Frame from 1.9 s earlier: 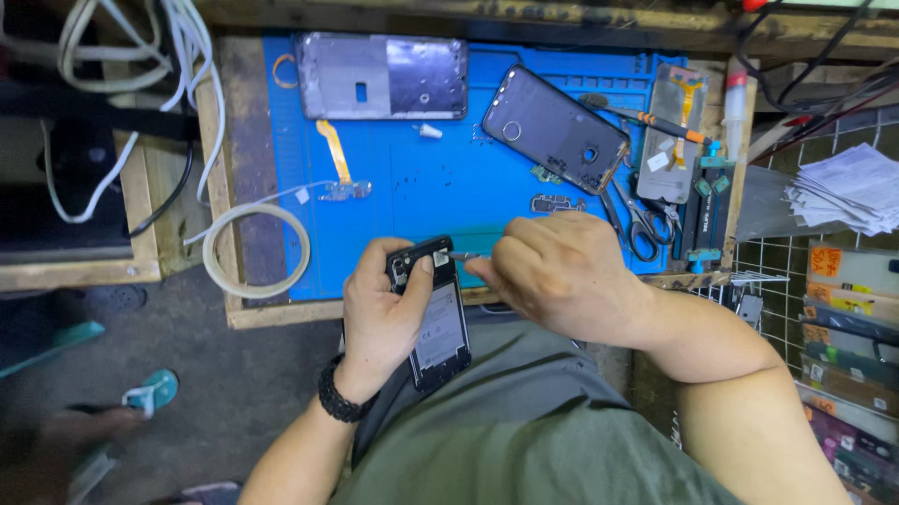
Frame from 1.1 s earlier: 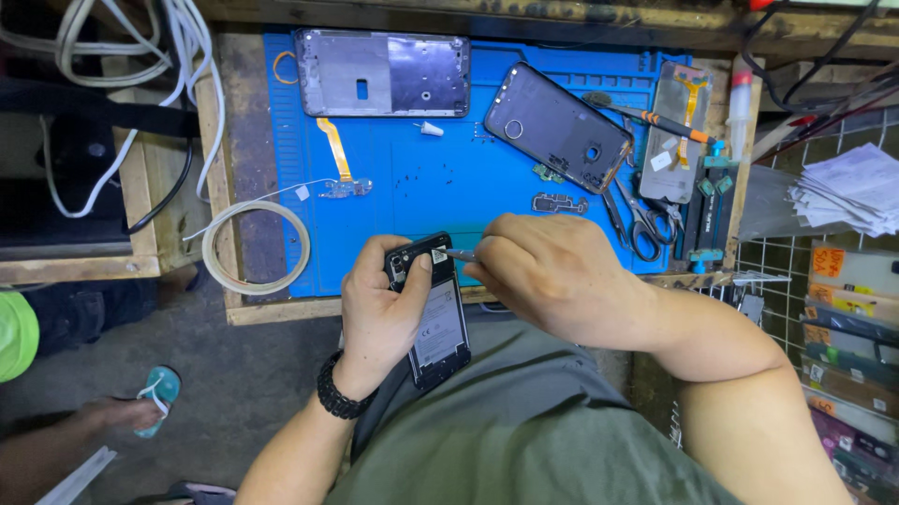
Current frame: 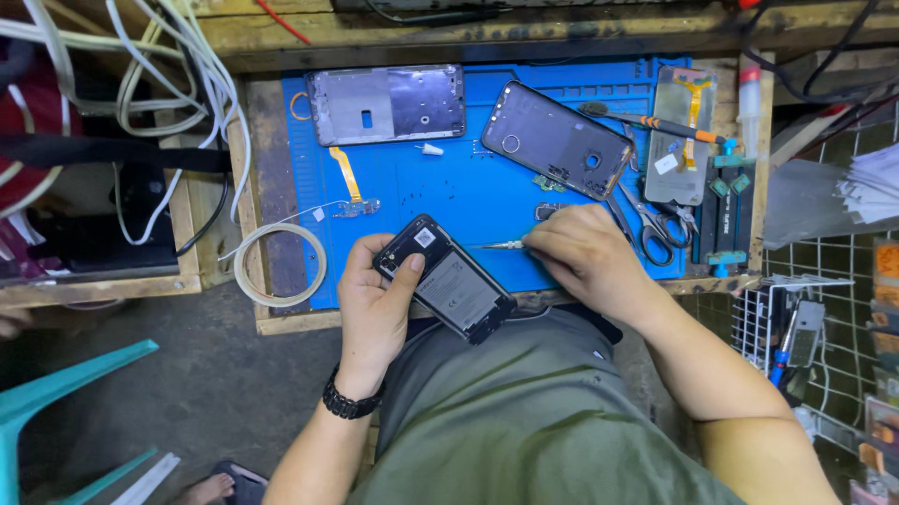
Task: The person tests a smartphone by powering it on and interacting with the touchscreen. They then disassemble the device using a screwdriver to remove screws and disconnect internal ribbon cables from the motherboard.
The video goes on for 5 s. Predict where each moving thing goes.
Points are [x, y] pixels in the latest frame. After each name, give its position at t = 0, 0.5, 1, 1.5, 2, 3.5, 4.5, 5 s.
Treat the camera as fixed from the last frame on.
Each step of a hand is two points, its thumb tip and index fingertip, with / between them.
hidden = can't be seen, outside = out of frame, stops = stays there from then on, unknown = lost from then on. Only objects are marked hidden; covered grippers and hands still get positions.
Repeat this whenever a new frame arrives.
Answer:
black smartphone without back cover: [444, 278] [455, 195] [469, 152] [520, 136] [526, 139] [534, 135] [533, 123] [532, 128]
silver precision screwdriver: [517, 244] [516, 252] [515, 259] [514, 267] stops
left hand: [418, 258]/[407, 244] [432, 185]/[413, 164] [480, 192]/[453, 101] [516, 159]/[485, 69] [452, 117]/[464, 107] [493, 131]/[462, 62] [488, 127]/[457, 62] [491, 122]/[463, 62]
right hand: [541, 260]/[529, 240] [467, 261]/[469, 159] [475, 232]/[479, 110] [541, 174]/[489, 101] [589, 140]/[488, 121] [587, 144]/[501, 122] [588, 135]/[499, 120] [588, 134]/[500, 119]

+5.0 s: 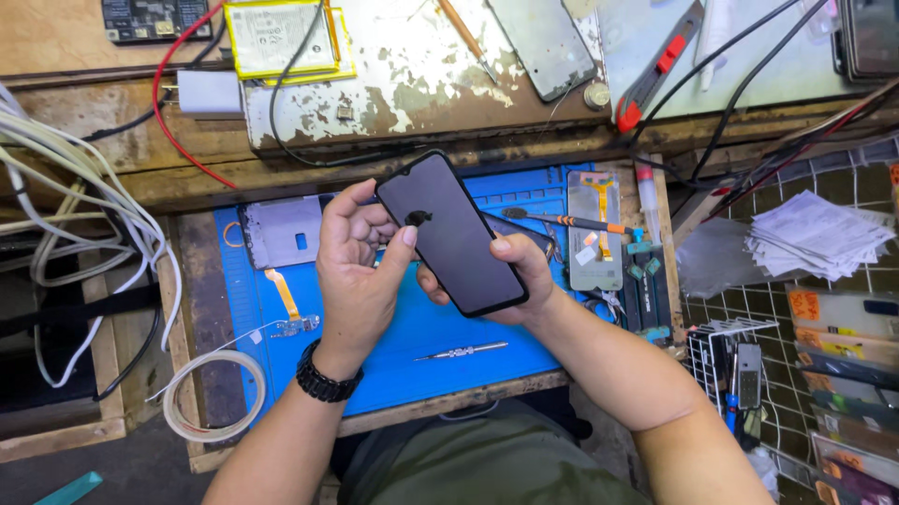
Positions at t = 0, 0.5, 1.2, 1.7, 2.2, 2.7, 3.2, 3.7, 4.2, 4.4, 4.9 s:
left hand: [413, 229]/[376, 179] [439, 261]/[377, 182] [438, 260]/[373, 175] [437, 258]/[367, 172] [446, 264]/[376, 171] [441, 264]/[368, 186] [435, 250]/[378, 175] [424, 247]/[370, 176] [423, 248]/[365, 175] [426, 246]/[372, 172] [424, 253]/[368, 178]

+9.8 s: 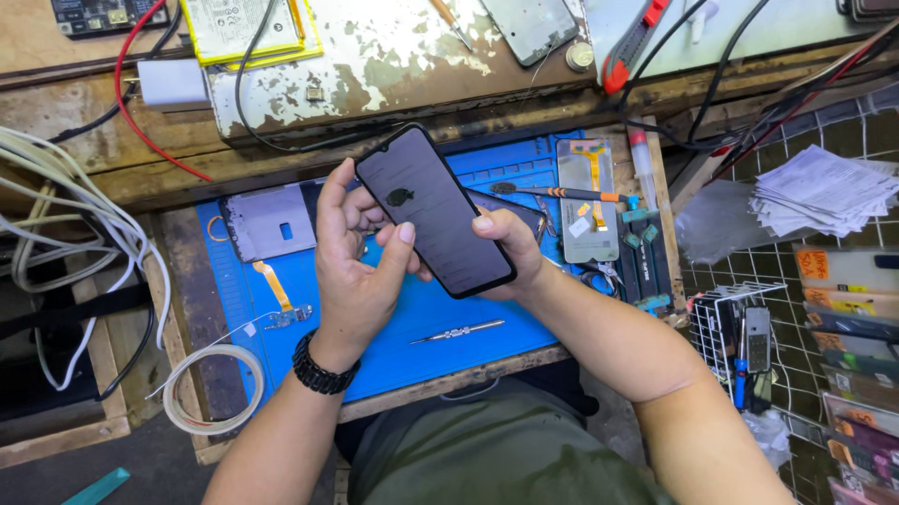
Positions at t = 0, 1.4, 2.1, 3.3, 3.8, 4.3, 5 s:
left hand: [409, 227]/[348, 156] [404, 225]/[338, 157] [404, 226]/[341, 159] [410, 219]/[349, 150] [370, 217]/[365, 155] [396, 216]/[377, 160] [414, 224]/[380, 158]
right hand: [482, 220]/[395, 203] [476, 220]/[394, 199] [475, 224]/[395, 201] [474, 213]/[409, 208] [474, 209]/[406, 196] [488, 182]/[415, 193] [487, 172]/[409, 181]

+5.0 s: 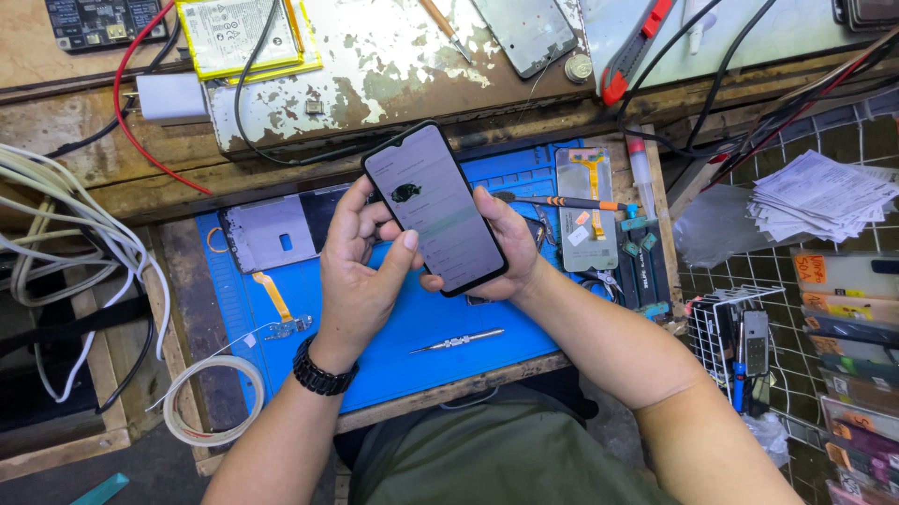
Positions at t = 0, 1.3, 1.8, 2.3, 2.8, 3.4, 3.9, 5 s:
black smartphone without back cover: [435, 208] [433, 208] [437, 214] [323, 278] [358, 341] [406, 354] stops
silver precision screwdriver: [459, 341] [459, 341] [459, 341] [459, 341] [454, 346] [532, 334] [517, 335] [426, 397]
left hand: [412, 234]/[379, 169] [418, 238]/[379, 167] [452, 275]/[392, 175] [369, 339]/[315, 281] [346, 405]/[346, 335] [377, 384]/[384, 335] [342, 354]/[336, 332] [366, 389]/[369, 391]
right hand: [484, 183]/[407, 192] [481, 188]/[410, 194] [468, 250]/[423, 169] [418, 310]/[375, 246] [464, 354]/[459, 338] [540, 340]/[543, 327] [532, 338]/[532, 324] [449, 389]/[462, 366]

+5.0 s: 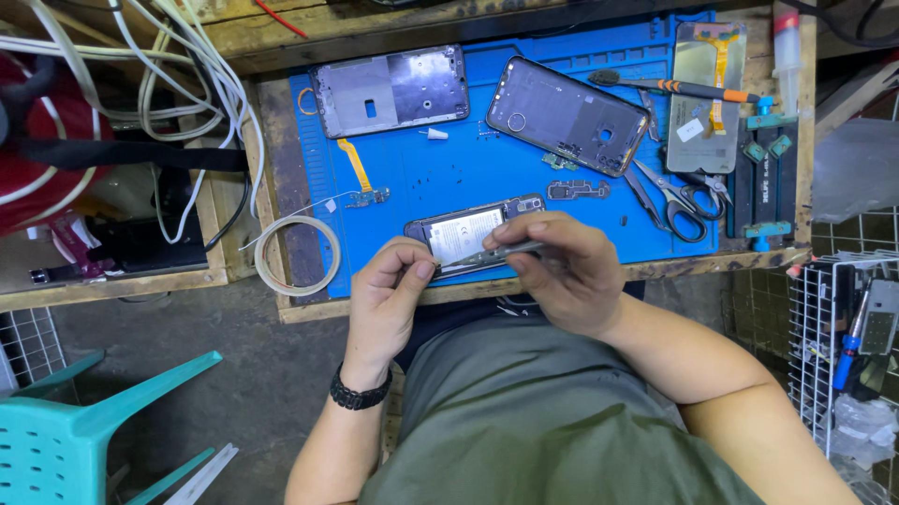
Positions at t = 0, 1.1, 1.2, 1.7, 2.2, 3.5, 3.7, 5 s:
silver precision screwdriver: [494, 252] [427, 223] [422, 221] hidden hidden hidden hidden [479, 212]
left hand: [431, 262]/[433, 266] [410, 234]/[416, 221] [410, 232]/[415, 216] [423, 248]/[411, 216] [450, 292]/[430, 246] [453, 287]/[430, 244] [452, 289]/[430, 244] [410, 244]/[414, 247]
right hand: [516, 264]/[537, 230] [439, 229]/[427, 211] [439, 224]/[427, 207] [427, 240]/[427, 226] [402, 236]/[430, 224] [426, 233]/[414, 219] [437, 241]/[425, 221] [476, 227]/[498, 179]

